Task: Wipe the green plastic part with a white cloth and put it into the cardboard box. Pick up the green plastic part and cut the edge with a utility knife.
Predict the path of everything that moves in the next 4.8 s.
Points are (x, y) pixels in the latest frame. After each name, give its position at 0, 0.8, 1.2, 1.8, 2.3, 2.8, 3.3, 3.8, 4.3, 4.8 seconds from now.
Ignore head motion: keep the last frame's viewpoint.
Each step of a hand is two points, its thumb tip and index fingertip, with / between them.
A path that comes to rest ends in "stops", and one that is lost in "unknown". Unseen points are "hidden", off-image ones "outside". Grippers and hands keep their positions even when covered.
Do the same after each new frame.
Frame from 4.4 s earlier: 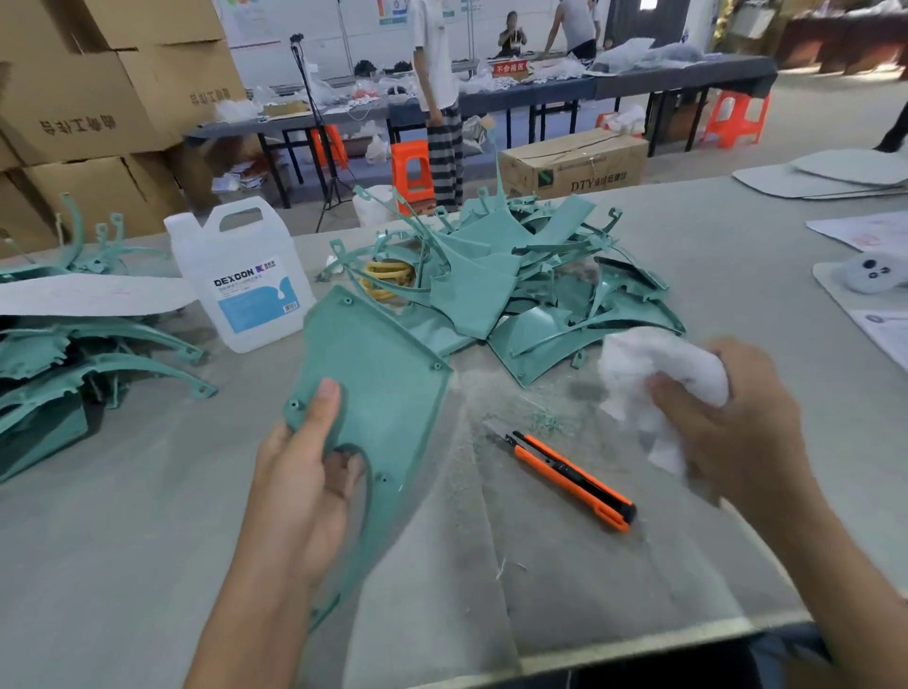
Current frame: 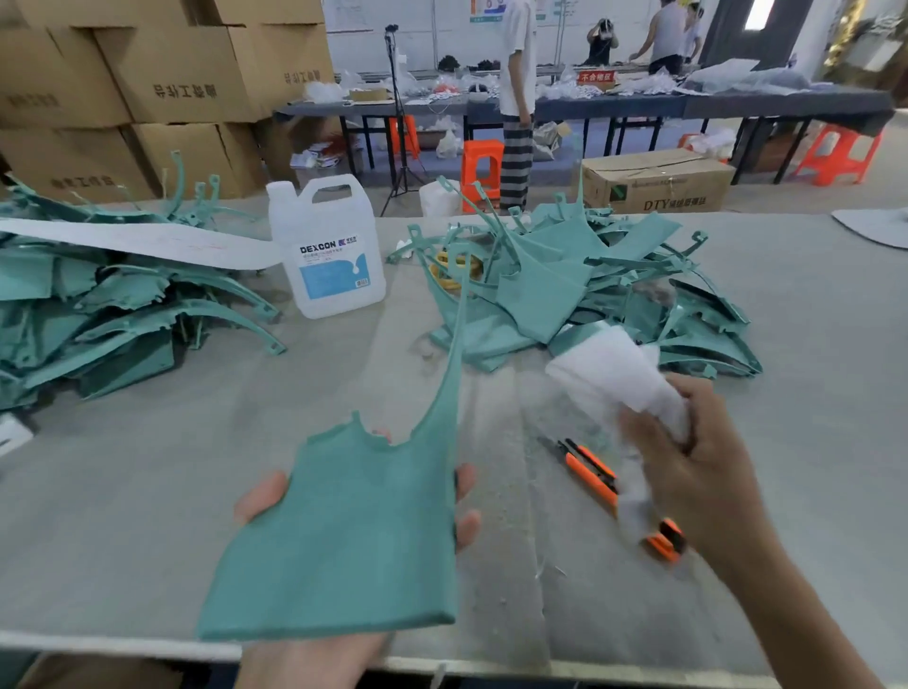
green plastic part: (542, 291) (542, 291) (542, 291) (542, 291) (546, 277) (418, 447) (402, 496) (322, 442) (471, 445) (464, 454)
white cloth: hidden hidden hidden hidden (752, 451) (759, 455) (787, 479) stops
orange and black utility knife: (610, 490) (610, 490) (610, 490) (610, 490) (610, 490) (610, 490) (604, 478) (616, 477) (619, 471) (552, 493)

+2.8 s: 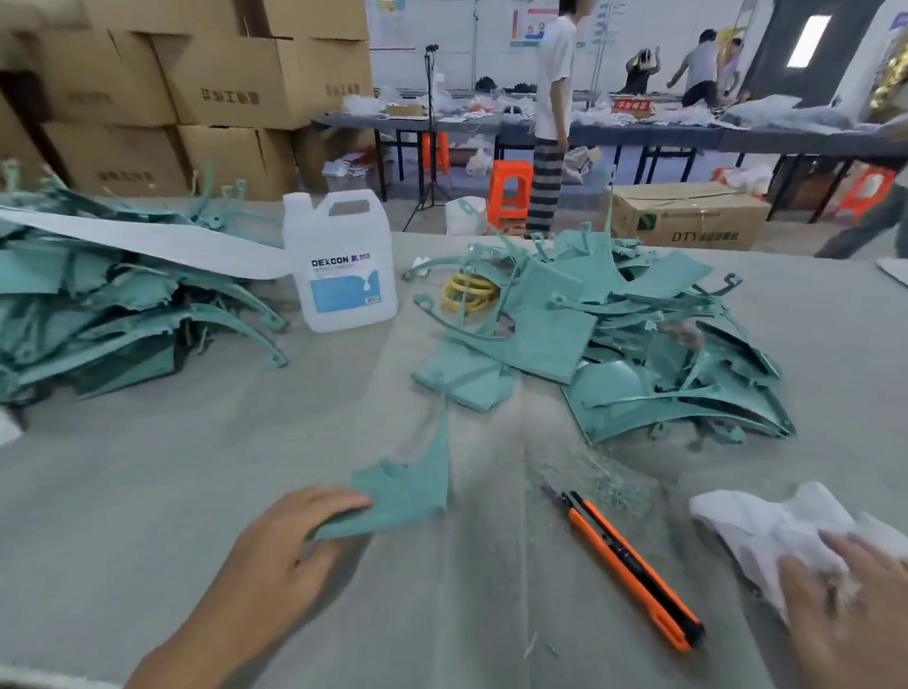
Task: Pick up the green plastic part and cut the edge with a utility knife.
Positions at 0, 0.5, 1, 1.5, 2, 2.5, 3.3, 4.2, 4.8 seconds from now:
green plastic part: (403, 490) (381, 543) (301, 475) (461, 496) (452, 507) (419, 544) (401, 550) (387, 545) (393, 497)
white cloth: (787, 537) (823, 590) stops
orange and black utility knife: (629, 565) (608, 541) (621, 543) (624, 546) (545, 571) (559, 455) (522, 474) (559, 441) (571, 504)
left hand: (341, 546)/(372, 510) (396, 647)/(358, 499) (305, 483)/(296, 506) (464, 518)/(474, 540) (466, 516)/(449, 558) (414, 563)/(431, 555) (388, 560)/(409, 547) (381, 549)/(325, 504) (396, 547)/(399, 486)
right hand: (767, 542)/(796, 554) (617, 561)/(620, 536) (630, 583)/(620, 551) (624, 614)/(620, 561) (584, 648)/(557, 575) (577, 480)/(564, 473) (543, 489)/(527, 479) (571, 460)/(567, 455) (577, 535)/(571, 517)

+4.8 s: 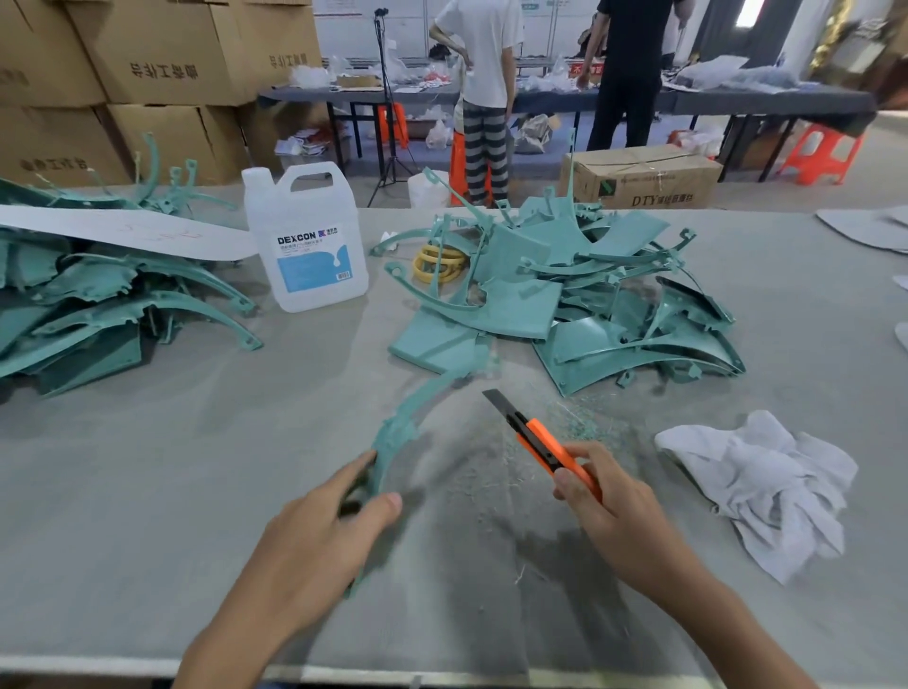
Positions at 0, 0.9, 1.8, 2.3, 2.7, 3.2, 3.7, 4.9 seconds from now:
green plastic part: (383, 455) (413, 559) (414, 562) (414, 560) (415, 561) (370, 555) (357, 367) (307, 491)
orange and black utility knife: (549, 449) (487, 493) (482, 475) (484, 441) (501, 400) (503, 361) (588, 371) (529, 472)
left hand: (391, 498)/(387, 447) (383, 532)/(379, 485) (380, 536)/(371, 491) (378, 534)/(373, 492) (379, 534)/(376, 490) (359, 521)/(360, 458) (404, 569)/(393, 488) (422, 490)/(430, 483)
right hand: (556, 475)/(550, 459) (505, 506)/(496, 472) (493, 479)/(477, 450) (494, 441)/(491, 428) (513, 407)/(502, 400) (493, 396)/(541, 412) (556, 388)/(558, 415) (529, 487)/(519, 441)

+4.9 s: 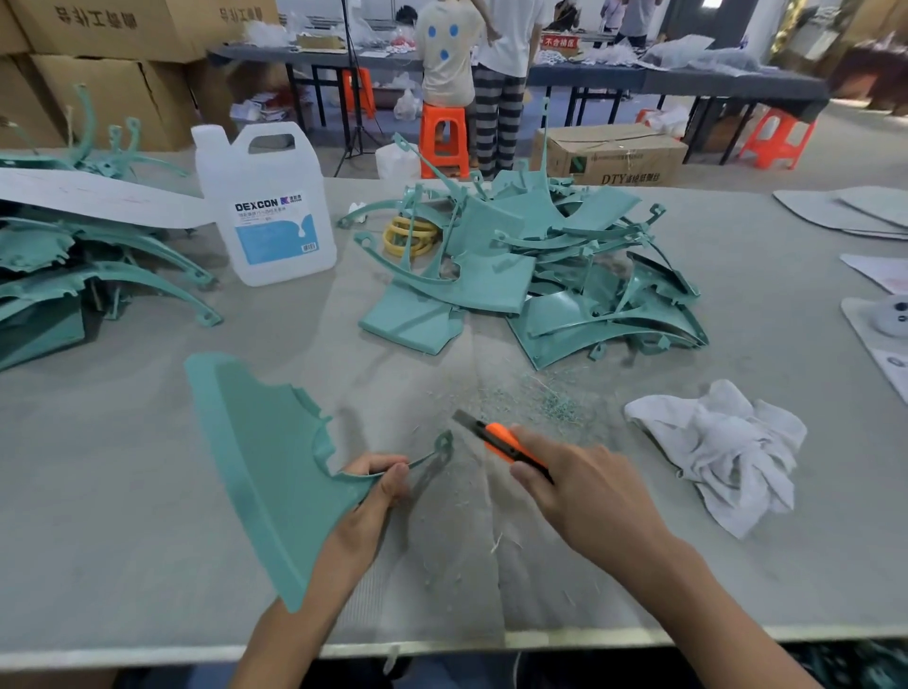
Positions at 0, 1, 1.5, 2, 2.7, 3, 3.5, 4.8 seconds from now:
green plastic part: (277, 469) (277, 470) (267, 465) (330, 407) (443, 422) (446, 433) (436, 430) (437, 428)
orange and black utility knife: (505, 443) (498, 457) (506, 456) (539, 388) (508, 397) (533, 479) (521, 486) (510, 475)
left hand: (397, 465)/(406, 458) (402, 462)/(406, 465) (396, 467)/(404, 468) (449, 524)/(435, 528) (408, 421)/(388, 415) (407, 434)/(411, 406) (403, 420)/(403, 387) (405, 424)/(401, 392)
right hand: (506, 457)/(496, 413) (501, 471)/(489, 443) (512, 468)/(488, 442) (534, 410)/(537, 423) (493, 427)/(511, 437) (551, 503)/(552, 500) (532, 506)/(536, 492) (528, 499)/(538, 480)

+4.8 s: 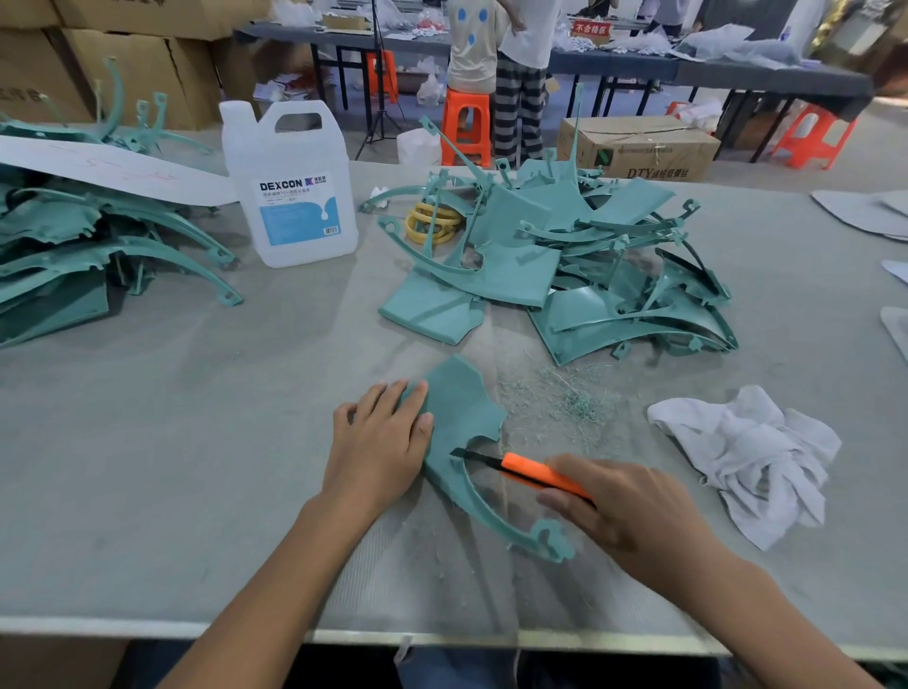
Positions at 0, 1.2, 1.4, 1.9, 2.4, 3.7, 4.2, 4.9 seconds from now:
green plastic part: (454, 419) (466, 458) (464, 457) (466, 458) (455, 446) (446, 408) stops
orange and black utility knife: (529, 472) (567, 452) (560, 460) (557, 462) (570, 445) (543, 450) (550, 431) (541, 436)
left hand: (422, 414)/(418, 381) (448, 460)/(444, 423) (449, 459)/(445, 422) (449, 458)/(445, 422) (440, 438)/(440, 406) (450, 443)/(445, 393) stops
right hand: (548, 497)/(557, 478) (585, 478)/(590, 488) (576, 489)/(593, 506) (581, 488)/(579, 497) (586, 475)/(591, 482) (562, 463)/(561, 457) (562, 457)/(566, 452) (554, 452)/(565, 454)

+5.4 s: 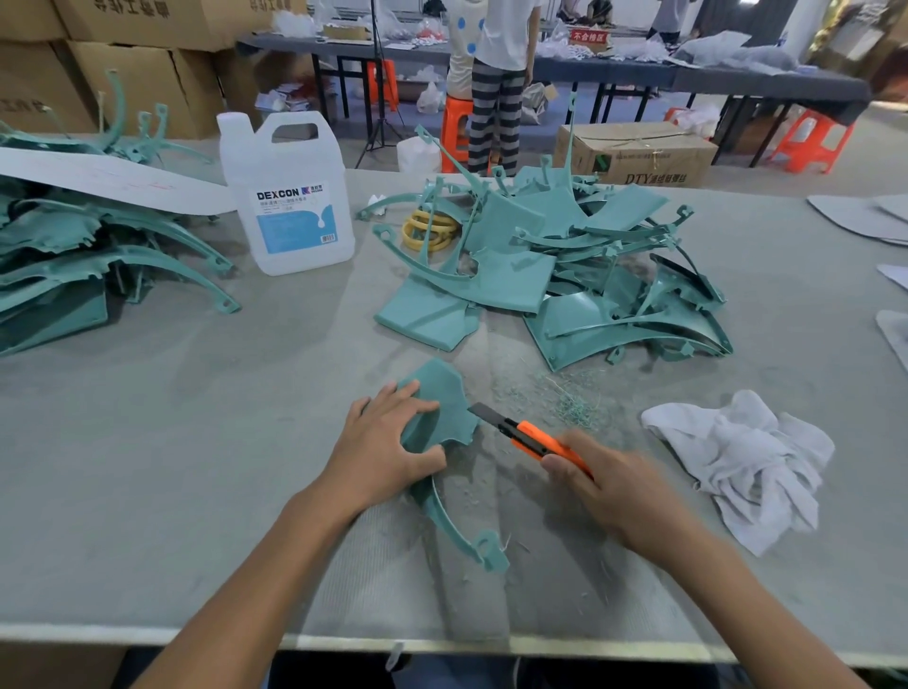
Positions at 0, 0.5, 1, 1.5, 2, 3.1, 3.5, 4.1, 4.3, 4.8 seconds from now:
green plastic part: (438, 415) (438, 415) (427, 425) (436, 409) (394, 426) (446, 403) (446, 401) (449, 398) (449, 396) (452, 391)
orange and black utility knife: (536, 439) (549, 435) (574, 421) (575, 423) (575, 423) (500, 409) (507, 383) (540, 320) (555, 318) (548, 350)
left hand: (440, 450)/(440, 402) (442, 450)/(438, 400) (428, 457)/(404, 412) (421, 460)/(413, 451) (377, 458)/(381, 438) (450, 419)/(434, 434) stops
right hand: (546, 452)/(554, 458) (556, 447)/(570, 453) (582, 445)/(589, 451) (588, 445)/(587, 446) (587, 443)/(588, 449) (529, 435)/(496, 378) (532, 396)/(502, 334) (570, 336)/(538, 283) (575, 343)/(548, 290) (558, 365)/(553, 363)

